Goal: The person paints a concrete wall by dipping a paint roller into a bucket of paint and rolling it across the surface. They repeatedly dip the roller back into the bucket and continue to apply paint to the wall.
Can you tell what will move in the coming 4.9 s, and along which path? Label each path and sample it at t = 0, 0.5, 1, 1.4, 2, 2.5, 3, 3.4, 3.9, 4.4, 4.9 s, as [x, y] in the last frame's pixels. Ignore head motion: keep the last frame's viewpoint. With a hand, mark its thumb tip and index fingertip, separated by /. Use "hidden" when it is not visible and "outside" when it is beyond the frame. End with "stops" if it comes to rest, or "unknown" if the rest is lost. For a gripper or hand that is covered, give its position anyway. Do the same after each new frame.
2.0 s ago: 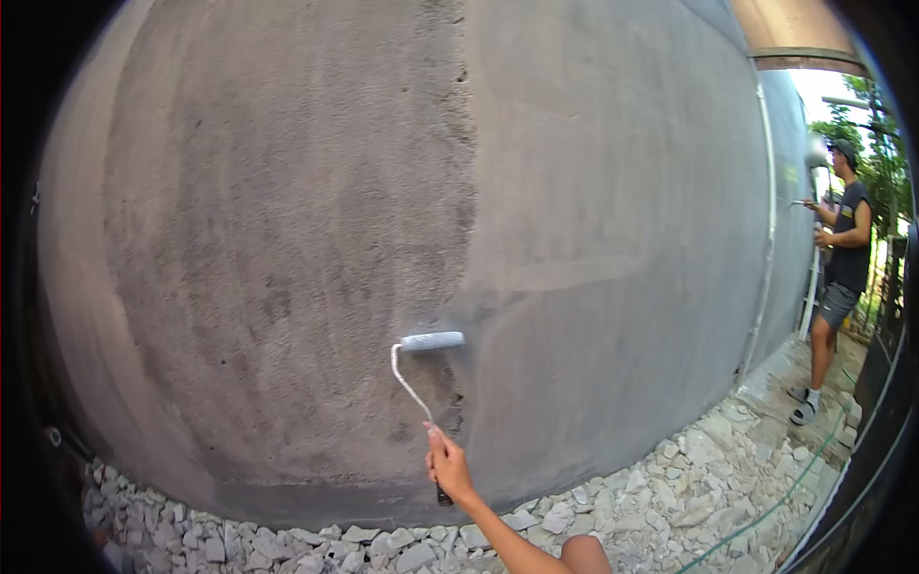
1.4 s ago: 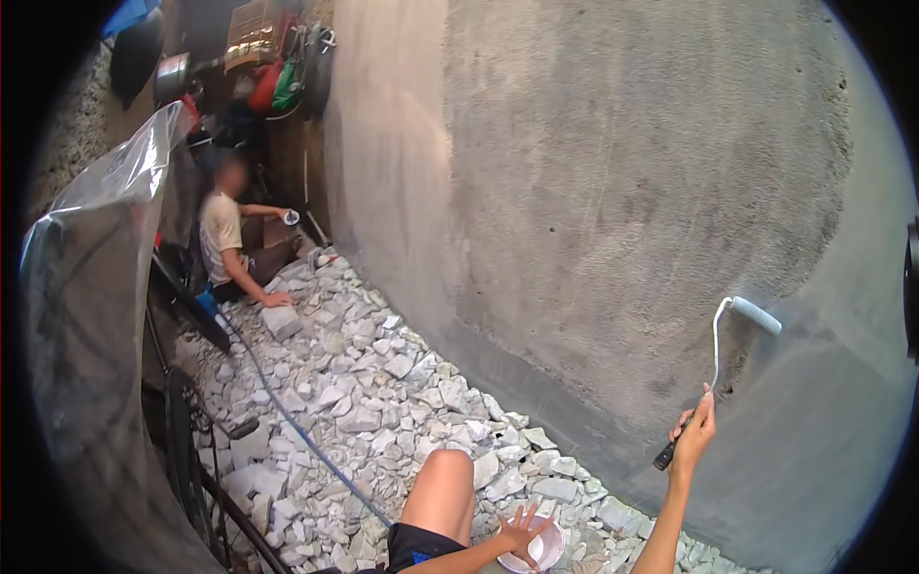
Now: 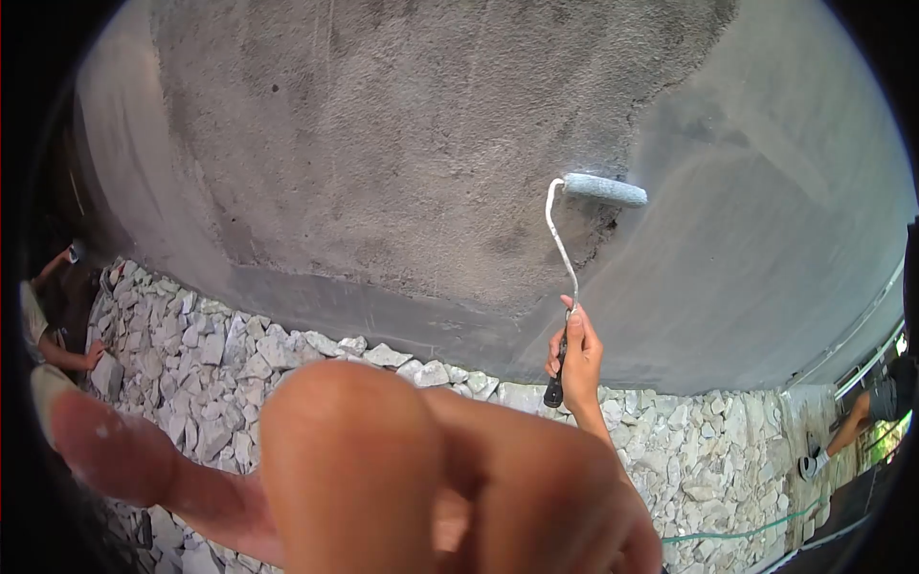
paint roller with black handle: [564, 258] [568, 251] [560, 265] [555, 272] [550, 283] [525, 318] [532, 289] [475, 299] [483, 290] [470, 290] [476, 278]
left hand: [143, 532]/outside [262, 567]/outside [297, 500]/outside [567, 477]/[620, 562] [302, 450]/[485, 553] [422, 276]/[471, 313] [490, 332]/[488, 349] [476, 328]/[482, 346] [481, 339]/[492, 382] [479, 332]/[481, 366] [488, 325]/[488, 359]
right hand: [577, 314]/[560, 299] [580, 310]/[566, 295] [573, 323]/[558, 309] [568, 327]/[551, 314] [559, 334]/[541, 323] [532, 363]/[517, 354] [540, 342]/[526, 331] [487, 353]/[475, 343] [492, 341]/[483, 325] [493, 357]/[497, 339] [450, 415]/[447, 435]

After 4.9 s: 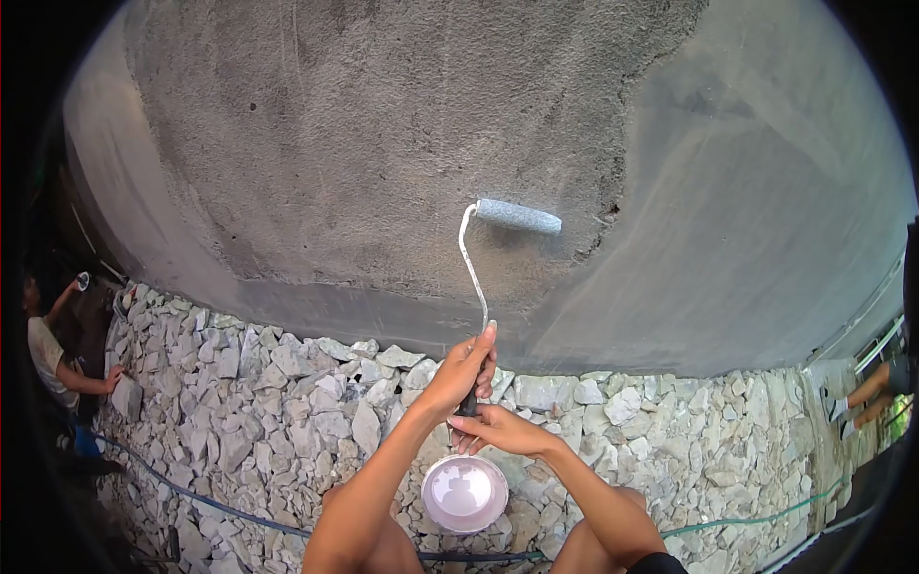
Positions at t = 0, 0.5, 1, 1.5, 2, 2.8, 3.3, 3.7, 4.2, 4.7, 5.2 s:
paint roller with black handle: [474, 278] [467, 310] [474, 257] [479, 251] [486, 243] [505, 234] [533, 185] [502, 251] [507, 241] [491, 259] [462, 258]
left hand: [488, 327]/[492, 362] [480, 352]/[483, 386] [489, 309]/[487, 347] [478, 318]/[493, 343] [490, 323]/[506, 338] [475, 326]/[491, 330] [487, 321]/[507, 324] [491, 323]/[511, 327] [497, 334]/[509, 346] [498, 334]/[505, 356] [471, 320]/[492, 349]
right hand: [455, 421]/[456, 440] [455, 441]/[462, 464] [453, 407]/[456, 417] [478, 372]/[458, 392] [485, 362]/[469, 385] [506, 350]/[487, 378] [555, 318]/[533, 349] [509, 362]/[487, 393] [512, 349]/[493, 384] [492, 369]/[473, 403] [482, 366]/[469, 402]

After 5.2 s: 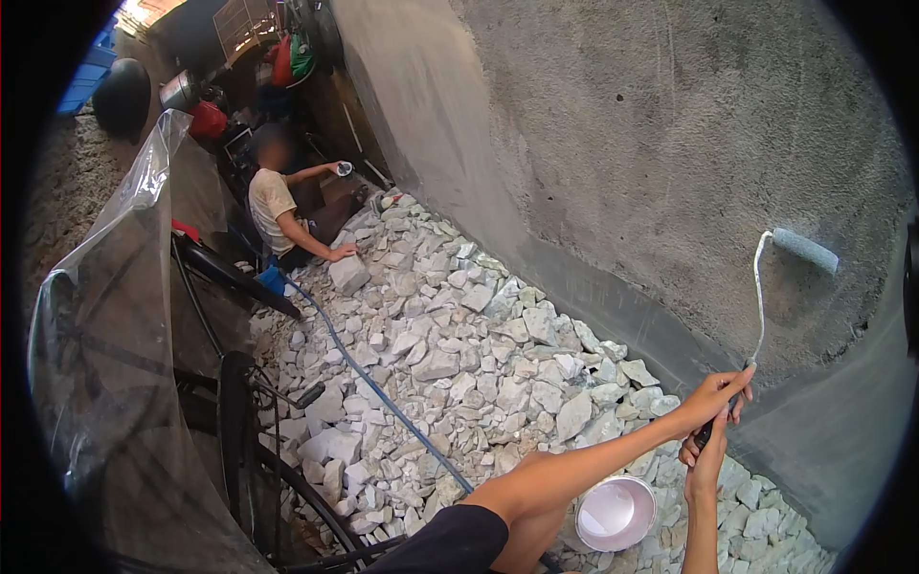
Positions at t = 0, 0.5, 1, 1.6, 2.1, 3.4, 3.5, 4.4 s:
paint roller with black handle: [761, 313] [756, 310] [750, 307] [749, 293] [686, 260] [674, 266] stops
left hand: [748, 366]/[744, 400] [740, 362]/[728, 397] [733, 357]/[716, 385] [728, 345]/[711, 371] [679, 305]/[675, 337] [666, 306]/[659, 340] [663, 304]/[656, 338] [660, 305]/[652, 335]
right hand: [730, 410]/[700, 435] [714, 407]/[689, 421] [700, 411]/[680, 419] [696, 430]/[687, 432] [698, 439]/[691, 441] [692, 450]/[686, 449] [687, 452]/[682, 452] [684, 455]/[681, 454]

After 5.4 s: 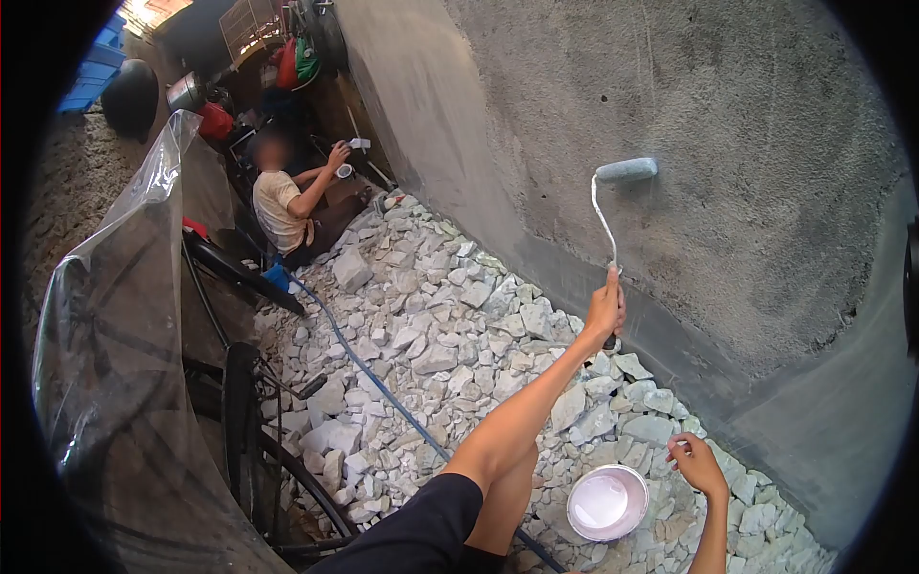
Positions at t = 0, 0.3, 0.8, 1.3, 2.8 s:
paint roller with black handle: [609, 235] [617, 256] [604, 214] [610, 239] [587, 128]
left hand: [612, 267]/[618, 303] [617, 286]/[621, 320] [604, 246]/[611, 285] [608, 270]/[612, 308] [585, 155]/[589, 201]
right hand: [671, 446]/[671, 446] [669, 445]/[669, 444] [666, 444]/[666, 444] [662, 445]/[663, 445] [639, 452]/[643, 446]

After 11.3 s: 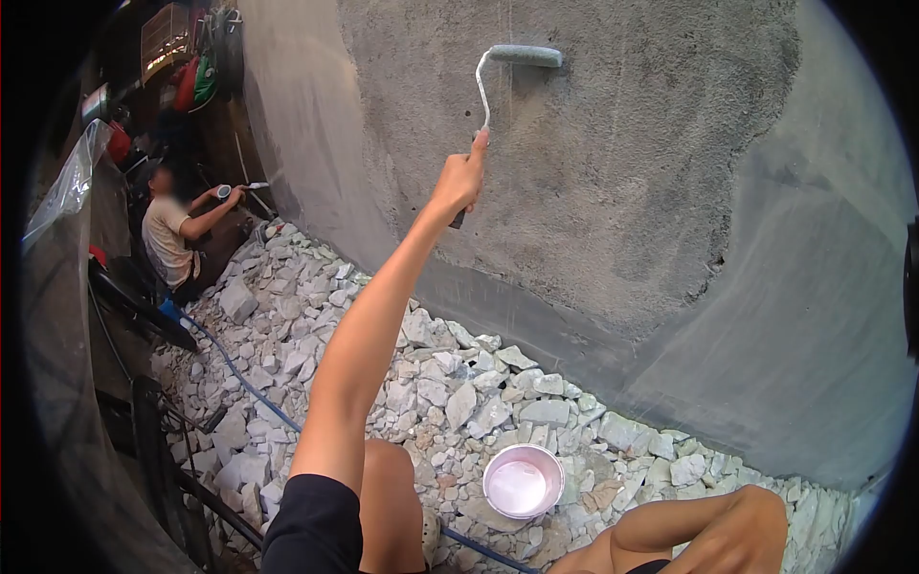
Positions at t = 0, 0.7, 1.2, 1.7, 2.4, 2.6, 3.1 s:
paint roller with black handle: [487, 112] [499, 111] [519, 200] [521, 184] [567, 79] [573, 94] [568, 99]
left hand: [484, 137]/[477, 185] [498, 133]/[489, 184] [511, 218]/[529, 257] [536, 213]/[553, 250] [471, 352]/[474, 361] [478, 363]/[476, 364] [491, 379]/[489, 376]

